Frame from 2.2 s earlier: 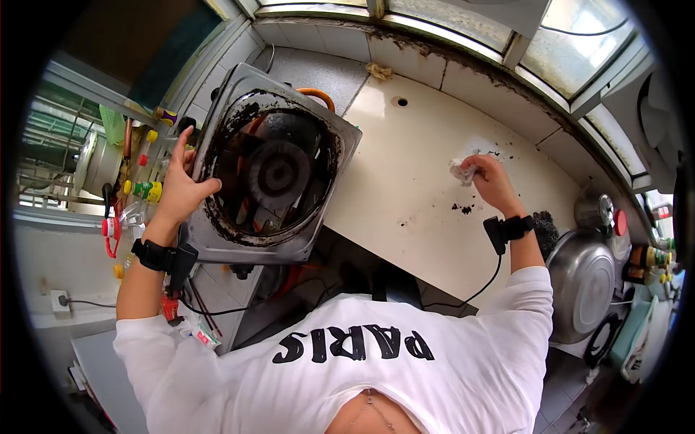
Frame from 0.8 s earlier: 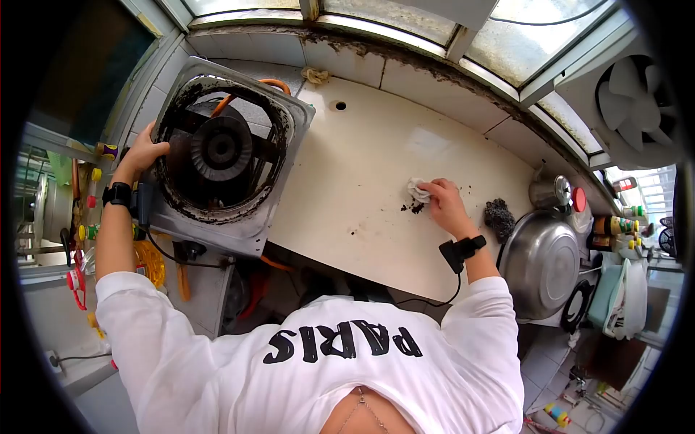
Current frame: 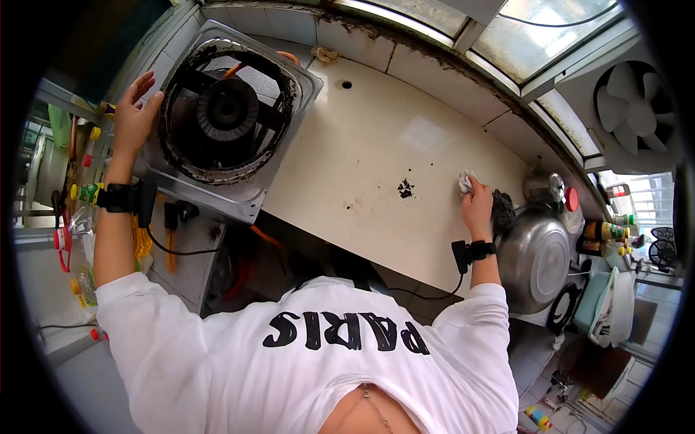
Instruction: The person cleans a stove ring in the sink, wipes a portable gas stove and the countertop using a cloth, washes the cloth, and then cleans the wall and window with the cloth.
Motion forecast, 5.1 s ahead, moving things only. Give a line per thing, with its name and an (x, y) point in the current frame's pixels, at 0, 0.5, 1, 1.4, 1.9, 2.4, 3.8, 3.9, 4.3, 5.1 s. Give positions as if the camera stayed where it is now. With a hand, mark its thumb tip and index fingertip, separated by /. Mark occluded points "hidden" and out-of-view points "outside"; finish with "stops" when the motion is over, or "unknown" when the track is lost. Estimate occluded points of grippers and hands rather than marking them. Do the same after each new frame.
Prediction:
small white wipe: (466, 182) (391, 196) (363, 207) (379, 188) (344, 219) (337, 229) (457, 412) (453, 424) outside (428, 433)
left hand: (156, 89)/(152, 69) (253, 235)/(252, 216) (304, 258)/(307, 250) (304, 241)/(320, 241) (313, 239)/(329, 234) (316, 241)/(329, 231) (481, 384)/(480, 390) (488, 391)/(485, 398) (482, 430)/outside (443, 428)/(437, 421)
right hand: (469, 190)/(469, 174) (404, 202)/(392, 186) (371, 218)/(367, 200) (392, 195)/(380, 179) (362, 221)/(343, 212) (356, 232)/(335, 222) (454, 415)/(466, 410) (450, 426)/(461, 423) outside outside/(426, 432)

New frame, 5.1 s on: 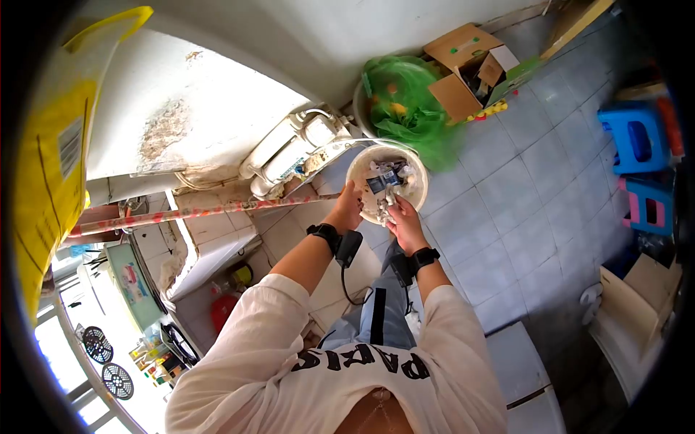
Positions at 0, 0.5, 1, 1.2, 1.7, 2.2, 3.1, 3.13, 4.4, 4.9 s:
small white wipe: (386, 208) (381, 181) (382, 188) (313, 221) (131, 273) (154, 230) (157, 228) (156, 229) (155, 233) (152, 233)
left hand: (353, 178)/(364, 188) (348, 163)/(357, 170) (321, 169)/(344, 170) (239, 222)/(275, 217) (114, 306)/(115, 290) (123, 261)/(131, 244) (138, 216)/(145, 212) (140, 218)/(147, 213) (149, 227)/(153, 225) (144, 225)/(147, 224)
right hand: (391, 204)/(393, 193) (381, 185)/(379, 171) (384, 184)/(384, 177) (320, 217)/(314, 207) (124, 268)/(124, 263) (148, 226)/(150, 225) (151, 222)/(154, 218) (150, 222)/(153, 219) (123, 233)/(120, 220) (119, 223)/(121, 216)

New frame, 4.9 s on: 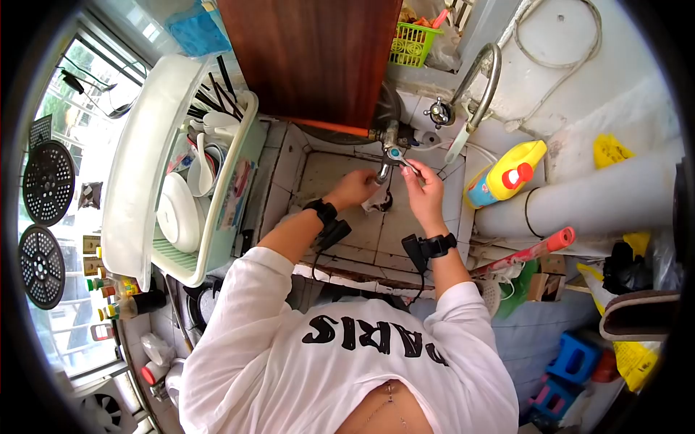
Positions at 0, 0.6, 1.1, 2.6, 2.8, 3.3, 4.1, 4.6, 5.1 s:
small white wipe: (376, 200) (359, 191) (380, 198) (379, 191) (375, 187) (375, 192) (374, 200) (362, 190) (379, 192)
left hand: (377, 181)/(372, 180) (345, 180)/(341, 180) (376, 206)/(373, 198) (381, 197)/(383, 188) (371, 181)/(373, 169) (382, 185)/(381, 166) (377, 178)/(381, 183) (358, 178)/(362, 175) (380, 192)/(373, 176)
right hand: (407, 168)/(407, 158) (363, 183)/(370, 189) (389, 192)/(391, 182) (390, 179)/(377, 179) (383, 178)/(366, 177) (389, 176)/(371, 174) (390, 186)/(366, 186) (375, 176)/(362, 172) (381, 183)/(373, 175)

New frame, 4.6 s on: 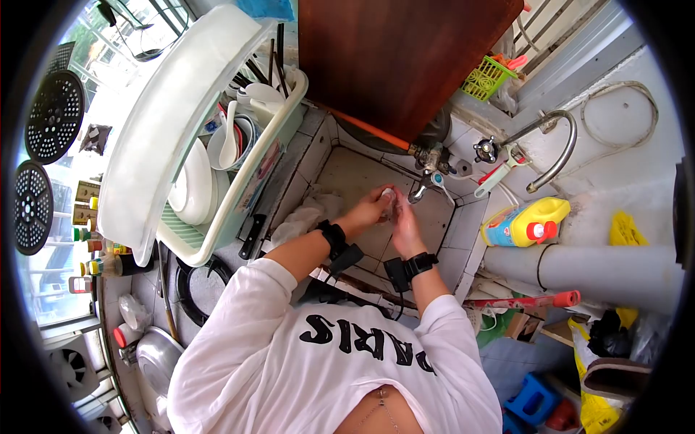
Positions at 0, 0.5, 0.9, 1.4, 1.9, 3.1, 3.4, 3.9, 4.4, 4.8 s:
small white wipe: (389, 202) (402, 209) (376, 239) (341, 277) (307, 313) outside outside outside outside outside
left hand: (390, 190)/(391, 187) (410, 211)/(405, 192) (421, 196)/(414, 180) (403, 214)/(395, 219) (328, 273)/(323, 257) outside outside outside outside/(153, 433) outside
right hand: (406, 192)/(392, 184) (409, 199)/(402, 189) (443, 211)/(447, 196) (402, 216)/(383, 214) (339, 261)/(337, 257) outside outside outside/(149, 431) outside (158, 426)/(157, 424)

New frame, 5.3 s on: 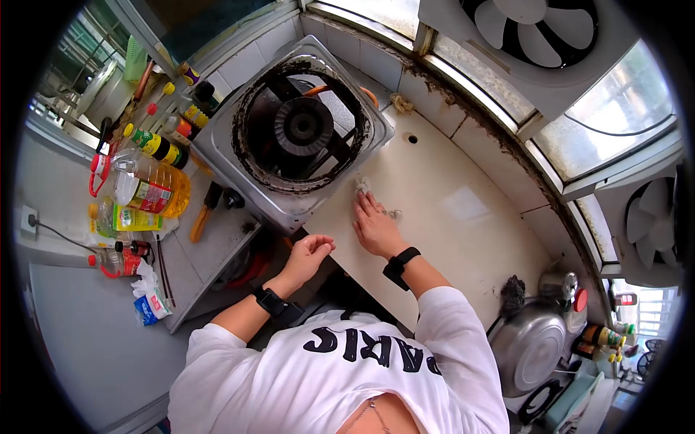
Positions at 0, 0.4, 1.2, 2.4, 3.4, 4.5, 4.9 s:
small white wipe: (364, 190) (411, 147) (481, 339) outside hidden hidden hidden
large white cloth: hidden hidden hidden (517, 433) outside outside outside
left hand: (328, 243)/(332, 239) (308, 242)/(313, 239) (447, 301)/(450, 302) outside outside outside outside
right hand: (359, 217)/(359, 195) (403, 174)/(411, 154) (448, 329)/(460, 315) outside outside outside outside

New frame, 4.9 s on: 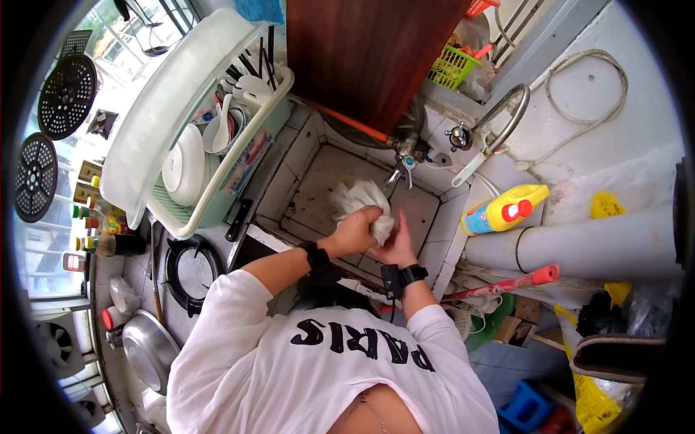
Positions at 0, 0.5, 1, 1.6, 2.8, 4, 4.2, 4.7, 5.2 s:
large white cloth: (365, 207) (367, 213) (370, 211) (377, 210) (376, 210) (322, 234) (301, 245) (255, 312) outside
left hand: (373, 233)/(383, 211) (341, 193)/(350, 191) (368, 186)/(372, 188) (361, 186)/(368, 193) (376, 192)/(374, 192) (306, 222)/(305, 219) (278, 229)/(285, 231) (235, 324)/(226, 303) outside
right hand: (397, 207)/(376, 207) (393, 210)/(380, 203) (393, 206)/(375, 208) (389, 208)/(385, 196) (378, 206)/(382, 199) (415, 170)/(388, 169) (411, 170)/(391, 167) (244, 298)/(241, 288) outside

